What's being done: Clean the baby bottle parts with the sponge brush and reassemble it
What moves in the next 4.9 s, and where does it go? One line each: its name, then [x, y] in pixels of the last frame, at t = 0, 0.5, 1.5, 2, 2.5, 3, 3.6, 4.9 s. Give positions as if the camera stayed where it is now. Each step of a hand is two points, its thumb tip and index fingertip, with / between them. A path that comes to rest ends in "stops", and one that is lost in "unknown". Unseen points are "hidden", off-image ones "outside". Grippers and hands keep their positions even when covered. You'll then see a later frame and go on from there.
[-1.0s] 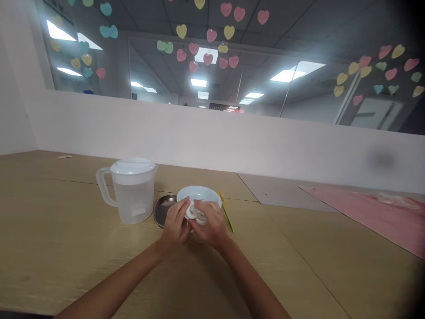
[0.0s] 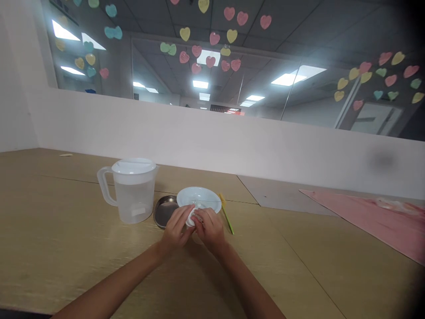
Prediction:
white bottle collar ring: [191, 217] [192, 219] [193, 219] [195, 217] [194, 216] [187, 208] [186, 204] [196, 208]
clear silicone nipple: hidden hidden [198, 215] [199, 214] [200, 212] [221, 199] [219, 203] hidden
left hand: [195, 225]/[194, 207] [196, 227]/[195, 209] [196, 225]/[197, 209] [196, 226]/[195, 207] [195, 225]/[193, 205] [189, 214]/[186, 197] [187, 208]/[185, 199] [144, 190]/[114, 181]
right hand: [195, 217]/[192, 213] [197, 218]/[192, 212] [199, 212]/[196, 214] [203, 207]/[199, 214] [203, 207]/[199, 211] [227, 195]/[220, 201] [215, 204]/[216, 199] [218, 206]/[212, 203]

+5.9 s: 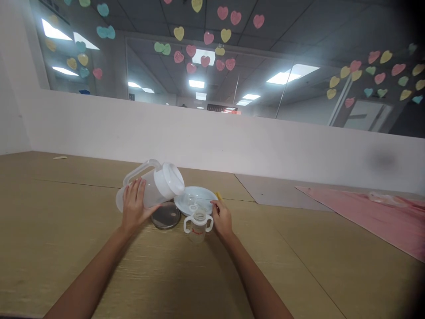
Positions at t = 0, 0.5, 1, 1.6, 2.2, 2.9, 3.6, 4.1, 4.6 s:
translucent plastic pitcher with lid: [153, 187] [152, 188] [149, 181] [165, 191] [168, 196] [149, 179] [125, 186] [129, 188] [133, 188]
left hand: [161, 202]/[145, 180] [161, 203]/[148, 181] [157, 197]/[128, 176] [167, 212]/[149, 185] [167, 215]/[156, 190] [157, 199]/[126, 178] [137, 191]/[103, 184] [140, 191]/[108, 184] [140, 192]/[112, 183]

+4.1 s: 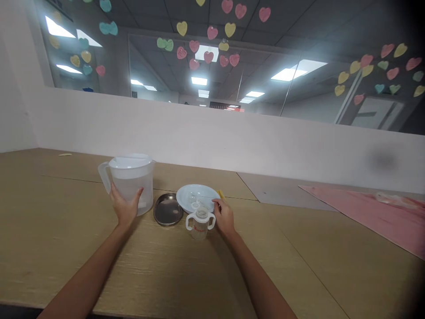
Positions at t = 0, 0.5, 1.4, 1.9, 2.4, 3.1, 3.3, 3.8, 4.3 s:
yellow sponge brush with green handle: [221, 195] [221, 195] [221, 195] [226, 204] [230, 201] [231, 190] [231, 188] [231, 183] [210, 195]
bottle straw with disc and weighted tip: hidden hidden hidden hidden hidden hidden [203, 194] [203, 178] [200, 171]
left hand: [142, 188]/[112, 181] [143, 188]/[116, 180] [135, 187]/[108, 178] [202, 196]/[206, 197] [203, 207]/[206, 207] [198, 206]/[202, 207] [200, 194]/[204, 194] [204, 178]/[207, 177] [203, 171]/[202, 170]
right hand: [217, 203]/[211, 201] [217, 203]/[211, 201] [233, 201]/[232, 195] [227, 212]/[225, 214] [230, 207]/[228, 208] [230, 200]/[229, 198] [229, 199]/[228, 196] [231, 198]/[230, 191] [218, 205]/[215, 197]

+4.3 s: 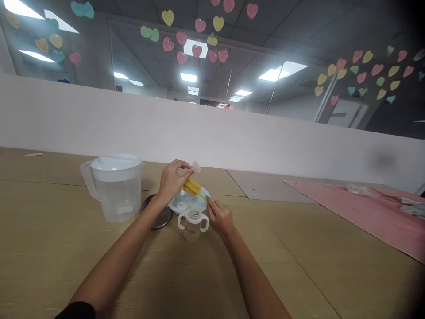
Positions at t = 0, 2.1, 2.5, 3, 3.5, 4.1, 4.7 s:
bottle straw with disc and weighted tip: [189, 169] [146, 207] stops
left hand: [192, 169]/[191, 168] [186, 202]/[188, 202] [188, 203]/[192, 199] [190, 204]/[186, 203] [191, 204]/[188, 200] [192, 205]/[187, 205] [195, 204]/[193, 197]

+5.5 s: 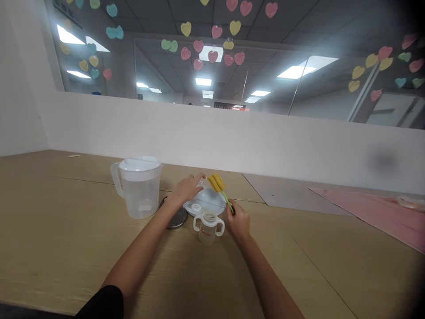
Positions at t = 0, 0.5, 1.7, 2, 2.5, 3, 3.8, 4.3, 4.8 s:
clear silicone nipple: hidden hidden hidden hidden hidden hidden hidden [208, 203] [201, 185]
clear dome bottle cap: [202, 183] [206, 176] [197, 177] [176, 180] [176, 206] [178, 213] stops
left hand: [203, 186]/[204, 177] [203, 172]/[206, 169] [200, 181]/[202, 171] [173, 182]/[181, 170] [176, 208]/[181, 196] [179, 199]/[185, 192] [209, 212]/[205, 211] [204, 210]/[208, 209] [202, 193]/[201, 180]

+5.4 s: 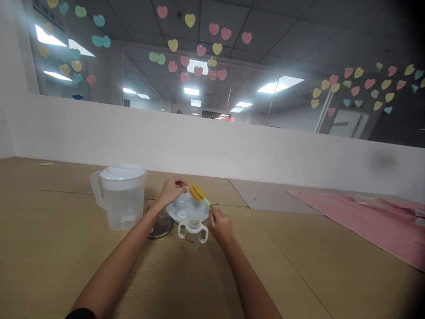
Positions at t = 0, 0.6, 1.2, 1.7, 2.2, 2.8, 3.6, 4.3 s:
white bottle collar ring: [182, 214] [182, 214] [182, 214] [182, 214] [183, 206] [184, 195] [190, 181] [192, 188]
clear silicone nipple: [188, 189] [187, 189] [163, 220] stops
left hand: [185, 189]/[187, 186] [186, 186]/[181, 187] [160, 221]/[162, 216] [164, 216]/[163, 212] [190, 208]/[183, 214] [190, 199]/[189, 199] [190, 178]/[190, 183] [195, 180]/[193, 191]

